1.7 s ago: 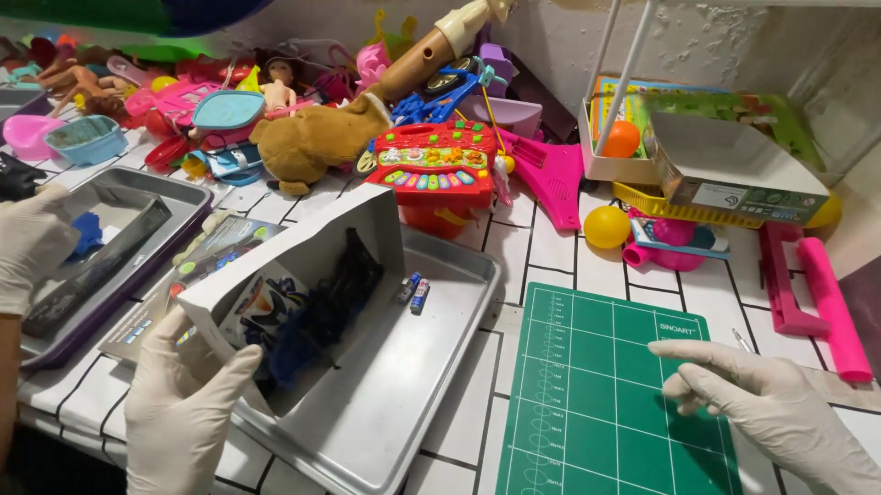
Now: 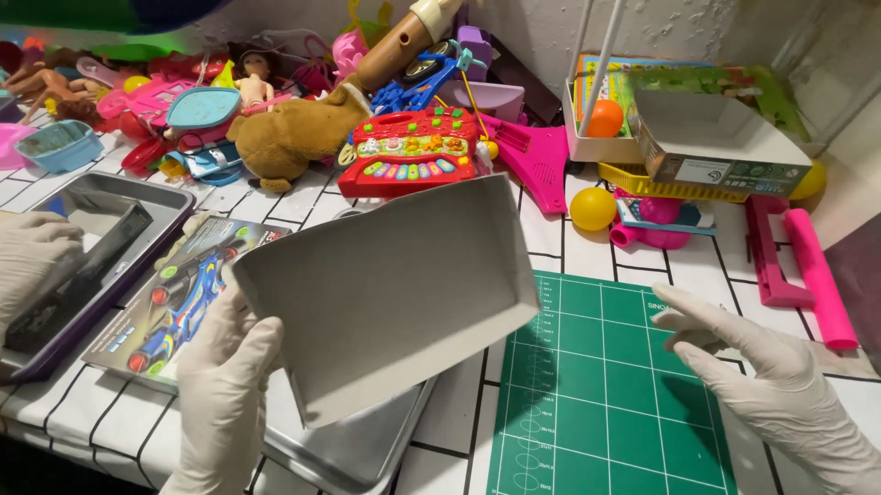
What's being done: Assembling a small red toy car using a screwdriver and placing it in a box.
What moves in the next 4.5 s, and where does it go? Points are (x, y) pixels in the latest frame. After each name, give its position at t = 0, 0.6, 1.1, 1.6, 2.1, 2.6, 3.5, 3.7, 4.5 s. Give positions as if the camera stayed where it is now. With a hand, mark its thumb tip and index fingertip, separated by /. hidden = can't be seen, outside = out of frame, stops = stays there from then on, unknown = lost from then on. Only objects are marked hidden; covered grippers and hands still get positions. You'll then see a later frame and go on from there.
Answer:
white cardboard box tray: (388, 296) (518, 349) (546, 352) (719, 173) (756, 132) (730, 131) stops
flame decal sticker sheet: hidden hidden hidden hidden (355, 330) (355, 330) (403, 345) (402, 345) (323, 337)
left hand: (277, 324)/(260, 266) (398, 266)/(417, 259) (417, 228)/(444, 258) (474, 317)/(481, 281) (477, 339)/(470, 316) (475, 341)/(473, 311) (384, 386)/(410, 286) (375, 383)/(405, 302) (337, 364)/(346, 305)
right hand: (685, 354)/(663, 289) (687, 352)/(704, 304) (711, 352)/(739, 317) (813, 271)/(834, 279) (843, 201)/(879, 164) (784, 198)/(800, 136) (753, 337)/(748, 302) (749, 342)/(740, 305) (748, 342)/(738, 305)

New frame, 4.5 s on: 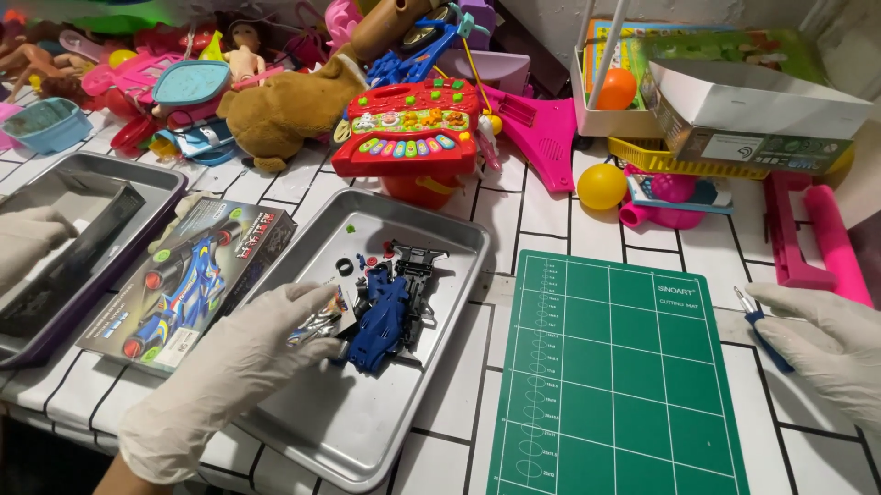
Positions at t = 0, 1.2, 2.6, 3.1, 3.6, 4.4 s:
black toy car chassis: (412, 296) (400, 261) (606, 349) (593, 344) (592, 338) (591, 330)
left hand: (335, 347)/(344, 286) (381, 255)/(378, 239) (594, 329)/(599, 282) (593, 363)/(581, 336) (578, 346)/(580, 331) (592, 349)/(582, 335)
right hand: (763, 323)/(754, 285) (747, 324)/(742, 286) (631, 368)/(625, 346) (615, 346)/(613, 335) (610, 347)/(605, 322) (596, 351)/(589, 331)

